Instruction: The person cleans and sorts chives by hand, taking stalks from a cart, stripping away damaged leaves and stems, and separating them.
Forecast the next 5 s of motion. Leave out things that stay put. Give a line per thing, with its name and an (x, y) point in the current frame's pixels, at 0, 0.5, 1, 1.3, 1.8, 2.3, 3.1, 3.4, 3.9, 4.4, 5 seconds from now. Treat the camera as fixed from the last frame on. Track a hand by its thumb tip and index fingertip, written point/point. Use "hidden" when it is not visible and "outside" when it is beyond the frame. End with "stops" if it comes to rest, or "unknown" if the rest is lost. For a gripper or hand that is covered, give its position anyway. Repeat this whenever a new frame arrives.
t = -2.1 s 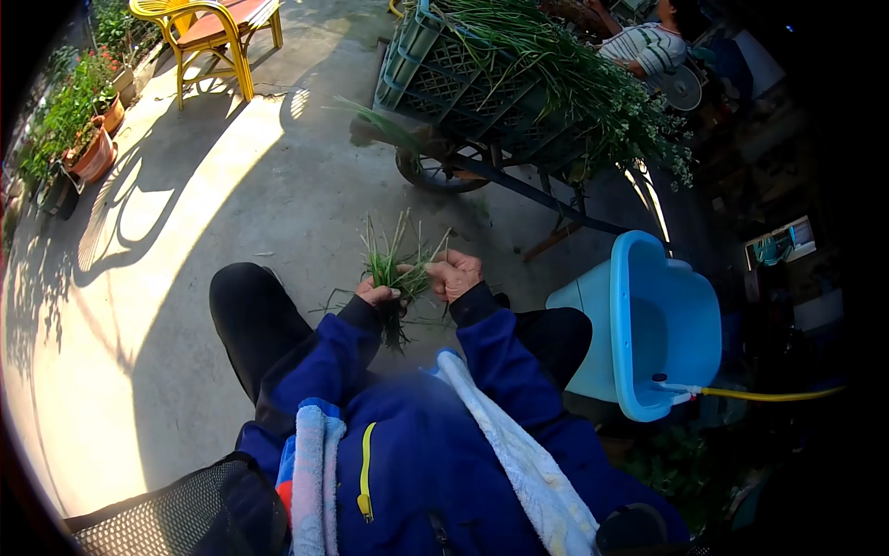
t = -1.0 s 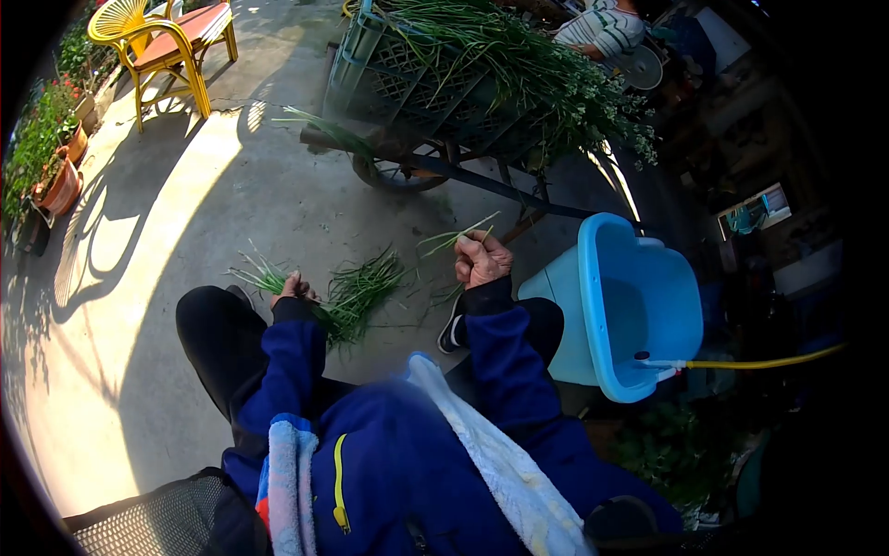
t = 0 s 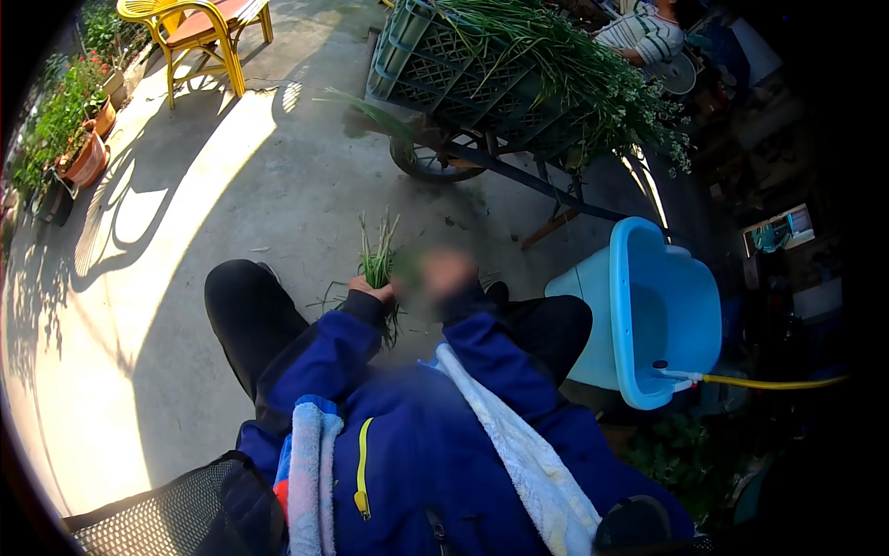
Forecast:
bunch of green chives: (376, 275) (374, 274) (379, 274) (378, 274) (378, 273) (377, 270) (382, 273) (339, 275) (382, 280) (400, 286) (359, 287)
few loose chive stalks: hidden hidden hidden hidden hidden hidden (500, 224) (518, 236) (466, 245) (482, 249) (493, 258)
left hand: (400, 280)/(396, 278) (396, 276)/(393, 276) (398, 281)/(398, 284) (398, 281)/(398, 282) (396, 282)/(397, 283) (398, 280)/(398, 283) (399, 280)/(398, 290) (363, 263)/(362, 268) (396, 277)/(412, 274) (415, 299)/(422, 303) (369, 271)/(375, 277)
right hand: (419, 271)/(422, 264) (504, 236)/(509, 221) (422, 265)/(423, 266) (463, 244)/(467, 244) (435, 258)/(439, 256) (502, 236)/(505, 231) (527, 202)/(519, 207) (551, 210)/(540, 214) (497, 207)/(485, 217) (515, 208)/(508, 216) (529, 221)/(527, 231)

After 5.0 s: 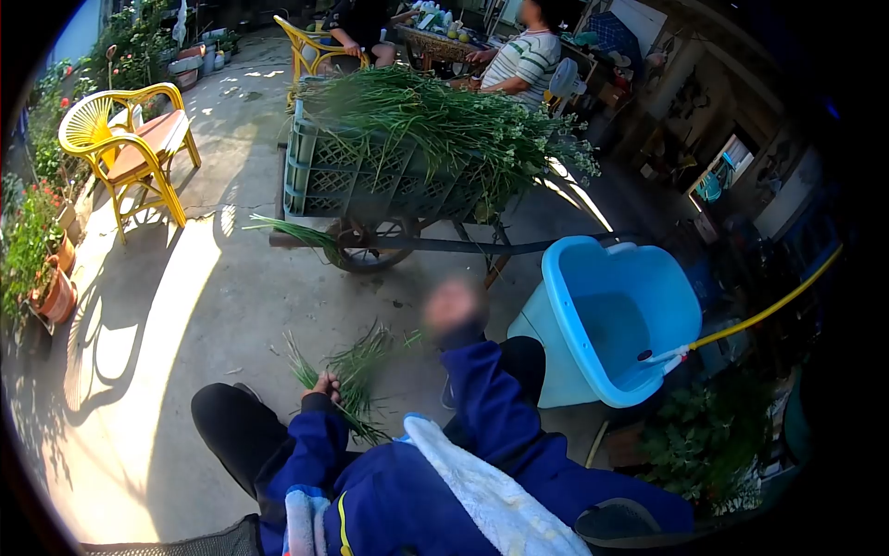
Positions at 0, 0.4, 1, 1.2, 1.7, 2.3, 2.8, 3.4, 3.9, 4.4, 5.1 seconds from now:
bunch of green chives: (322, 386) (337, 378) (337, 373) (339, 371) (356, 372) (347, 384) (350, 387) (355, 383) (357, 379) (360, 378) (351, 388)
left hand: (326, 371)/(333, 374) (338, 370)/(354, 374) (349, 378)/(361, 378) (352, 374)/(365, 375) (368, 381)/(373, 381) (344, 385)/(352, 381) (351, 387)/(355, 385) (354, 385)/(361, 385) (354, 380)/(361, 378) (352, 383)/(356, 379) (341, 380)/(348, 385)
right hand: (446, 288)/(446, 298) (422, 338)/(419, 344) (391, 368)/(391, 364) (395, 363)/(394, 359) (370, 351)/(369, 349) (373, 355)/(374, 352) (373, 361)/(371, 358) (387, 347)/(387, 349) (393, 338)/(395, 342) (391, 342)/(389, 341) (396, 334)/(395, 337)

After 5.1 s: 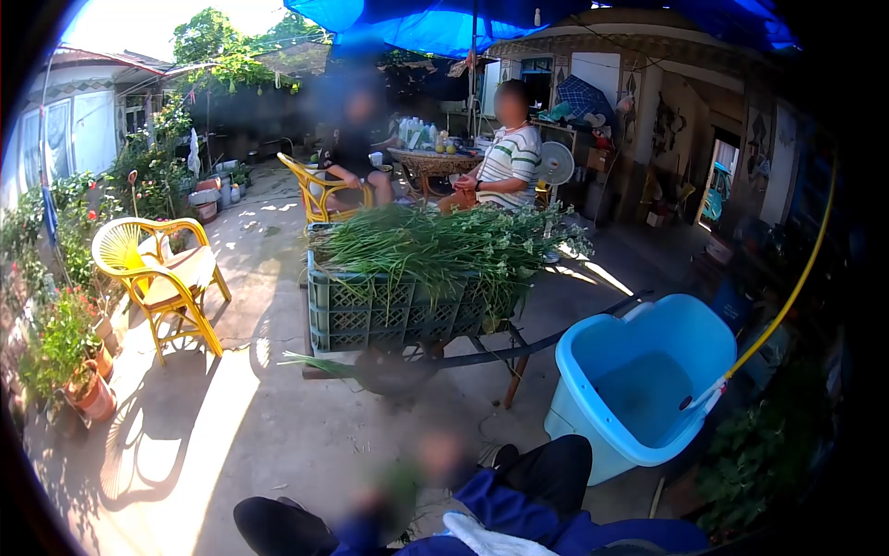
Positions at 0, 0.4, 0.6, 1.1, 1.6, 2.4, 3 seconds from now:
bunch of green chives: (386, 493) (379, 494) (378, 494) (368, 499) stops
few loose chive stalks: hidden hidden hidden (467, 393) (483, 348) hidden hidden
left hand: (376, 487)/(383, 491) (377, 486)/(384, 491) (374, 484)/(381, 491) (360, 485)/(368, 490) stops
right hand: (420, 445)/(419, 447) (424, 442)/(422, 441) (426, 441)/(423, 438) (464, 363)/(457, 367) (494, 314)/(488, 307) (423, 419)/(422, 415) (416, 450)/(414, 451)

